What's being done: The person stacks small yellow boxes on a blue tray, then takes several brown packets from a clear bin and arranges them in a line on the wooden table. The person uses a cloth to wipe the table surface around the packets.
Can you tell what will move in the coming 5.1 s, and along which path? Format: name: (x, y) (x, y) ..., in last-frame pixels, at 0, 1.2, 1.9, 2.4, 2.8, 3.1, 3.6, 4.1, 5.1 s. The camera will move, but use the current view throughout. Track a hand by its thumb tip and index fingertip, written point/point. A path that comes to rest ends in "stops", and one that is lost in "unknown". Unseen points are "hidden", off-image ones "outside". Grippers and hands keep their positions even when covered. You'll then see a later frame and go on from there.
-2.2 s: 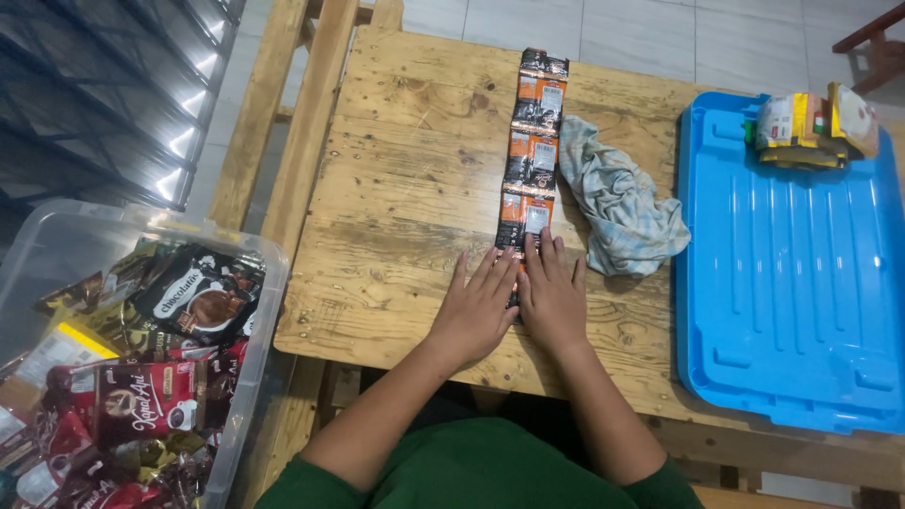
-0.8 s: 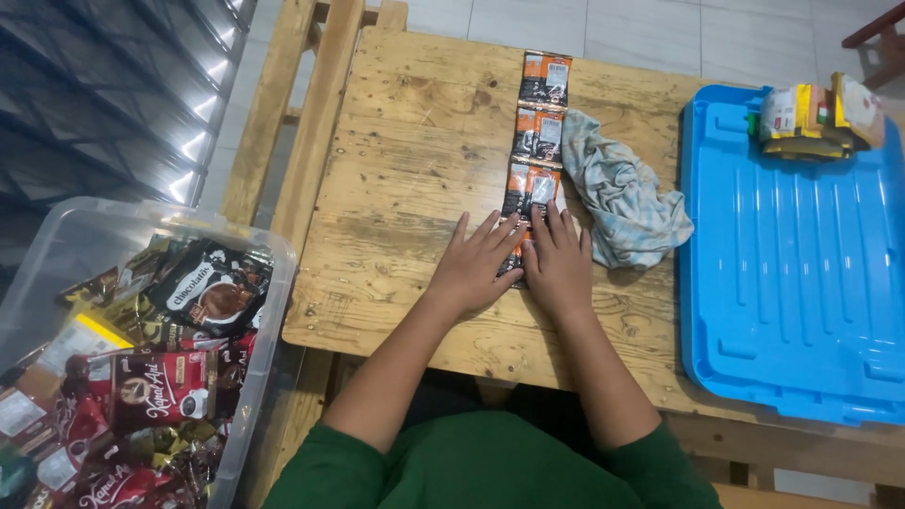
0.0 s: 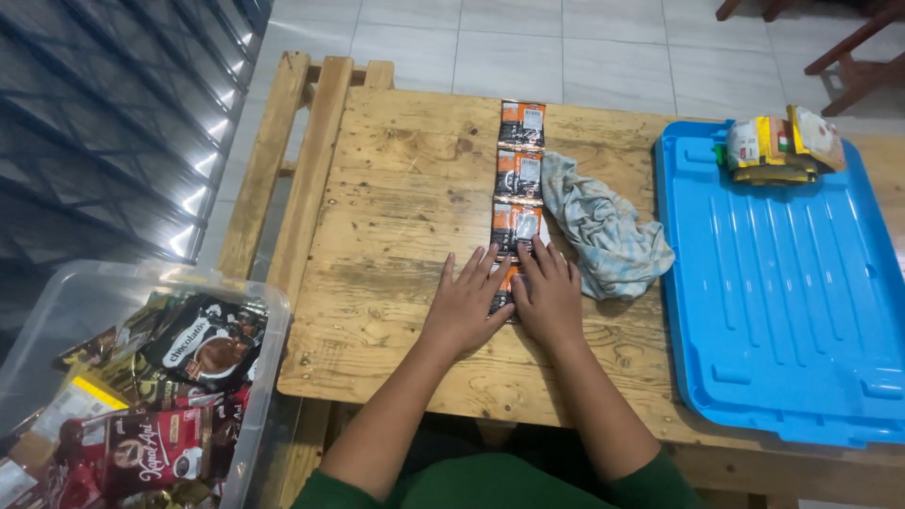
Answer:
light blue plaid cloth: (605, 230) (601, 215) (563, 232) (470, 257) (468, 246) (471, 280) (459, 230) (457, 267) (455, 283)
strip of orange and black packets: (518, 202) (518, 202) (518, 202) (511, 203) (508, 198) (512, 199) (508, 196) (510, 213) (508, 222)
left hand: (515, 310)/(510, 262) (542, 287)/(520, 264) (531, 297)/(519, 271) (508, 314)/(510, 295) (503, 329)/(508, 310) (500, 332)/(500, 325) (508, 303)/(509, 298) (504, 317)/(500, 322) (496, 334)/(497, 339)
right hand: (513, 280)/(519, 246) (558, 262)/(609, 222) (570, 270)/(595, 263) (517, 283)/(516, 255) (511, 278)/(513, 251) (504, 300)/(511, 281) (507, 258)/(505, 231) (502, 289)/(500, 268) (501, 300)/(501, 282)

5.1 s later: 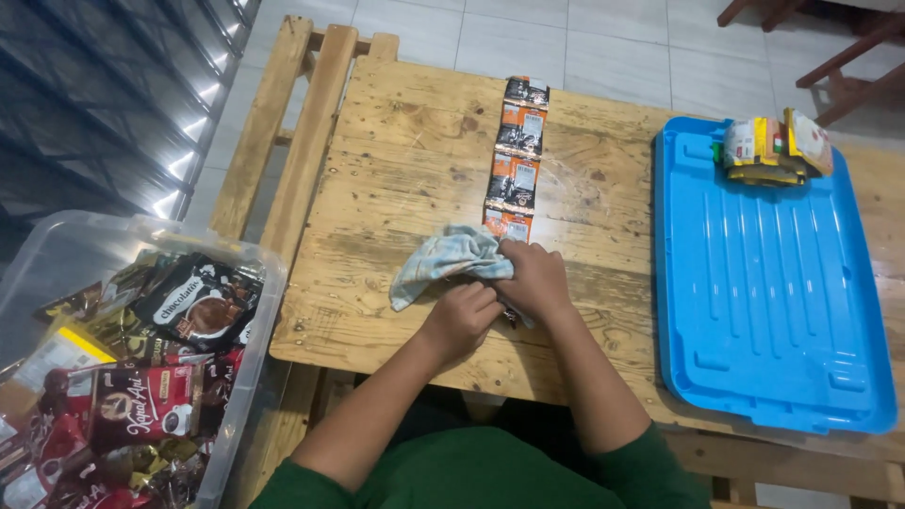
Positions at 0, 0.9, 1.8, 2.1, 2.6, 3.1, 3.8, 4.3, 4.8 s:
light blue plaid cloth: (452, 259) (460, 212) (493, 230) (491, 231) (484, 236) (459, 214) (470, 157) (461, 241) (463, 204)
strip of orange and black packets: (511, 201) (512, 193) (515, 188) (515, 189) (515, 196) (512, 184) (504, 198) (510, 195) (512, 182)
left hand: (493, 310)/(493, 315) (501, 305)/(496, 311) (492, 319)/(512, 300) (490, 321)/(515, 300) (504, 340)/(508, 307) (503, 329)/(509, 310) (506, 321)/(512, 304) (506, 326)/(510, 302) (503, 328)/(508, 308)
right hand: (498, 278)/(499, 260) (501, 237)/(507, 222) (523, 248)/(534, 245) (521, 249)/(532, 246) (512, 256)/(527, 251) (505, 233)/(504, 215) (501, 182)/(510, 162) (505, 270)/(504, 249) (508, 231)/(508, 209)

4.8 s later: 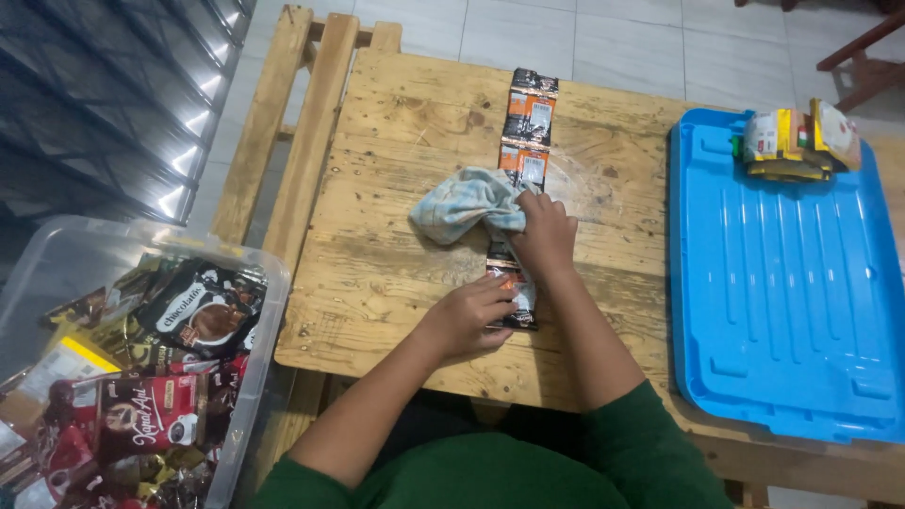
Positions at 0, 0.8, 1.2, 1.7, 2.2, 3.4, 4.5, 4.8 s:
light blue plaid cloth: (471, 202) (471, 170) (472, 241) (467, 268) (468, 205) (460, 248) (472, 164) (479, 135)
strip of orange and black packets: (522, 181) (514, 202) (520, 197) (521, 198) (520, 178) (516, 197) (508, 207) (507, 200)
left hand: (512, 332)/(517, 311) (510, 330)/(515, 305) (509, 320)/(511, 315) (511, 326)/(489, 331) (504, 325)/(489, 331) (502, 322)/(488, 332) (498, 320)/(487, 327) (498, 316)/(489, 322)
right hand: (517, 230)/(517, 208) (509, 202)/(520, 183) (517, 287)/(520, 260) (502, 316)/(515, 291) (514, 239)/(516, 210) (507, 291)/(509, 265) (517, 197)/(522, 170) (516, 166)/(525, 146)

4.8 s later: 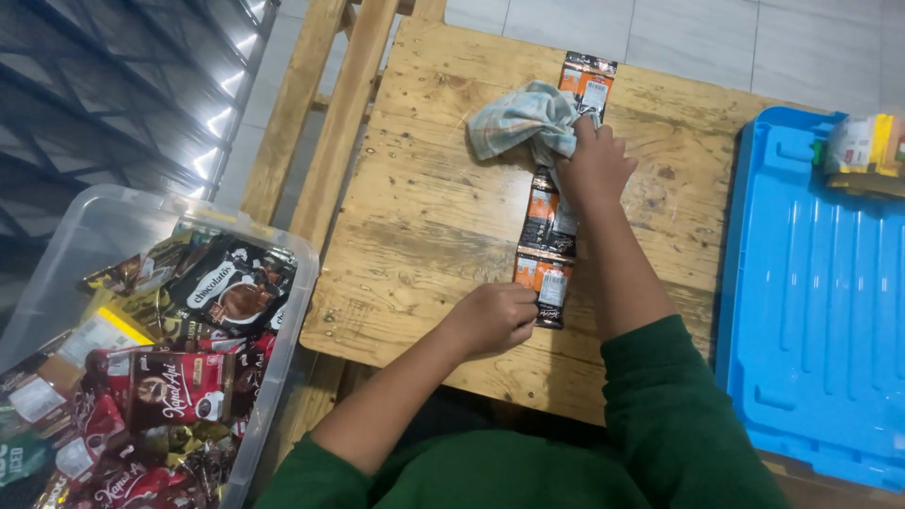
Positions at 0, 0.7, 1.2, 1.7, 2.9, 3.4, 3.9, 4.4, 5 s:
light blue plaid cloth: (526, 120) (498, 227) (495, 239) (515, 163) (489, 242) (487, 235) (506, 164) (524, 115) (501, 186)
strip of orange and black packets: (552, 197) (563, 193) (561, 191) (550, 207) (563, 191) (561, 189) (555, 197) (550, 192) (565, 178)
right hand: (562, 158)/(575, 136) (541, 278)/(547, 250) (542, 284)/(549, 252) (558, 204)/(566, 175) (535, 286)/(540, 257) (541, 275)/(542, 245) (551, 203)/(558, 174) (559, 150)/(575, 129) (540, 235)/(547, 208)

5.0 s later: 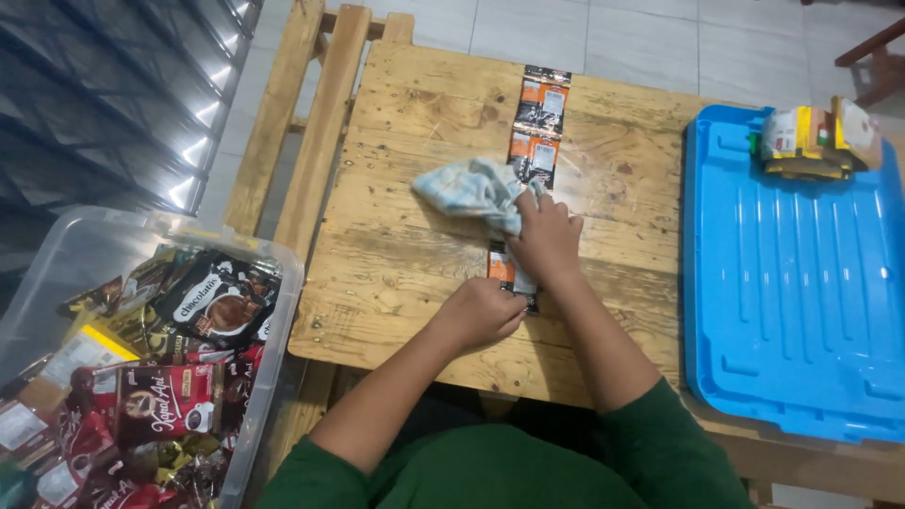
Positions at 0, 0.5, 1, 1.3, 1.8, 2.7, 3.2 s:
light blue plaid cloth: (474, 191) (461, 236) (469, 190) (486, 142) (496, 116) (473, 234) (482, 175)
strip of orange and black packets: (532, 178) (529, 189) (531, 177) (515, 202) (515, 193) (526, 190) (526, 182)
right hand: (514, 234)/(518, 209) (505, 279)/(509, 252) (512, 228)/(519, 202) (524, 185)/(535, 157) (533, 161)/(544, 139) (518, 275)/(521, 248) (525, 213)/(531, 188)

